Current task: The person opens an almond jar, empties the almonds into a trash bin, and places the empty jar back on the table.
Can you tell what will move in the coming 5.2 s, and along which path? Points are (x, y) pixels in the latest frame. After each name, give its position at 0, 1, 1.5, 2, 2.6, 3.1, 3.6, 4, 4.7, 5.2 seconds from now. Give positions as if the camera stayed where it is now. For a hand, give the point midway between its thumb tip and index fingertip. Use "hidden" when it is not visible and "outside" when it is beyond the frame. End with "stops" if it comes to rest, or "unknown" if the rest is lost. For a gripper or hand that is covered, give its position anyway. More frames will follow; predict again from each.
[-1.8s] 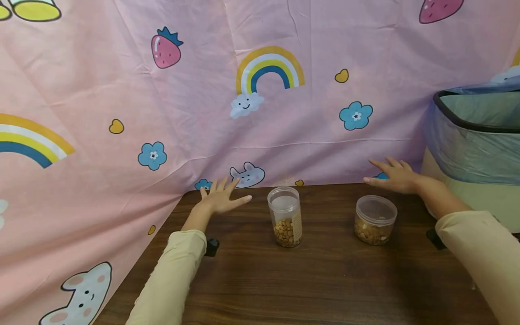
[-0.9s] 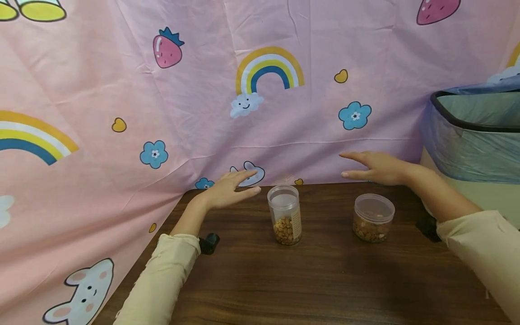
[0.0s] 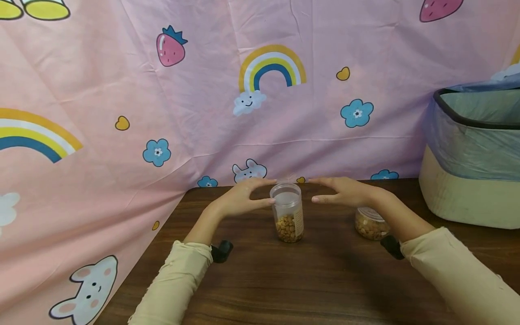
tall clear almond jar: (288, 216) (288, 216) (288, 216) (289, 214) (291, 210) (297, 208) (302, 202) (309, 201) (312, 200) (314, 199)
left hand: (267, 191) (273, 196) (273, 196) (273, 196) (280, 191) (287, 192) stops
right hand: (302, 190) (291, 203) (287, 206) (287, 205) (289, 201) (293, 200) (295, 197) stops

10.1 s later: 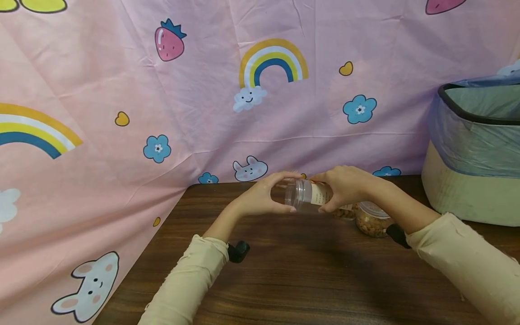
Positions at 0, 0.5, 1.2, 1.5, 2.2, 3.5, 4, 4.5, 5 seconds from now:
clear plastic jar lid: (292, 194) (292, 195) (293, 196) (292, 196) (295, 196) (292, 199) (291, 199) (288, 199) (282, 210)
left hand: (291, 193) (287, 187) (290, 197) (289, 191) (289, 197) (288, 190) (287, 188) (281, 191) (274, 204)

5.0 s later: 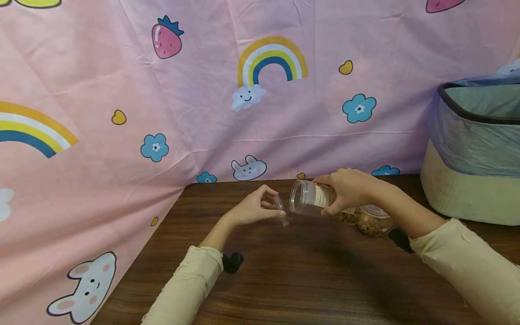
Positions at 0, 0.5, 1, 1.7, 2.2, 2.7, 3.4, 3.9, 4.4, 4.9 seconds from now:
tall clear almond jar: (325, 200) (325, 200) (325, 201) (325, 202) (325, 202) (325, 203) (325, 200) (328, 193) (335, 181) (347, 171)
clear plastic jar lid: (281, 210) (279, 220) (275, 224) (270, 229) (268, 233) (267, 236) stops
left hand: (273, 204) (269, 214) (266, 218) (259, 225) (256, 232) (255, 235) (255, 235) (258, 229) (266, 217) (278, 201)
right hand: (308, 199) (308, 199) (308, 199) (309, 199) (309, 200) (309, 200) (309, 198) (313, 191) (319, 178) (329, 168)

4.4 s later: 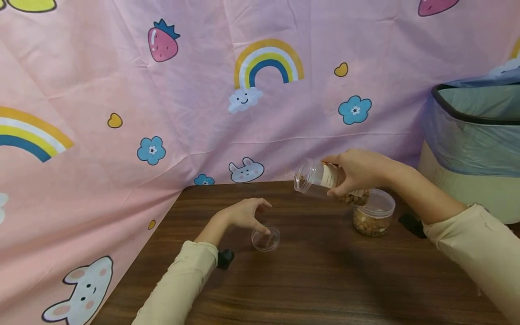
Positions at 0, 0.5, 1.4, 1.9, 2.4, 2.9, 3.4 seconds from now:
tall clear almond jar: (331, 182) (343, 172) (366, 160) (385, 149) (410, 141) (438, 129) (469, 119)
left hand: (263, 219) (275, 202) (303, 178) (318, 167) (336, 157) (351, 147) (368, 138)
right hand: (316, 179) (325, 169) (345, 156) (363, 147) (386, 136) (412, 122) (442, 111)

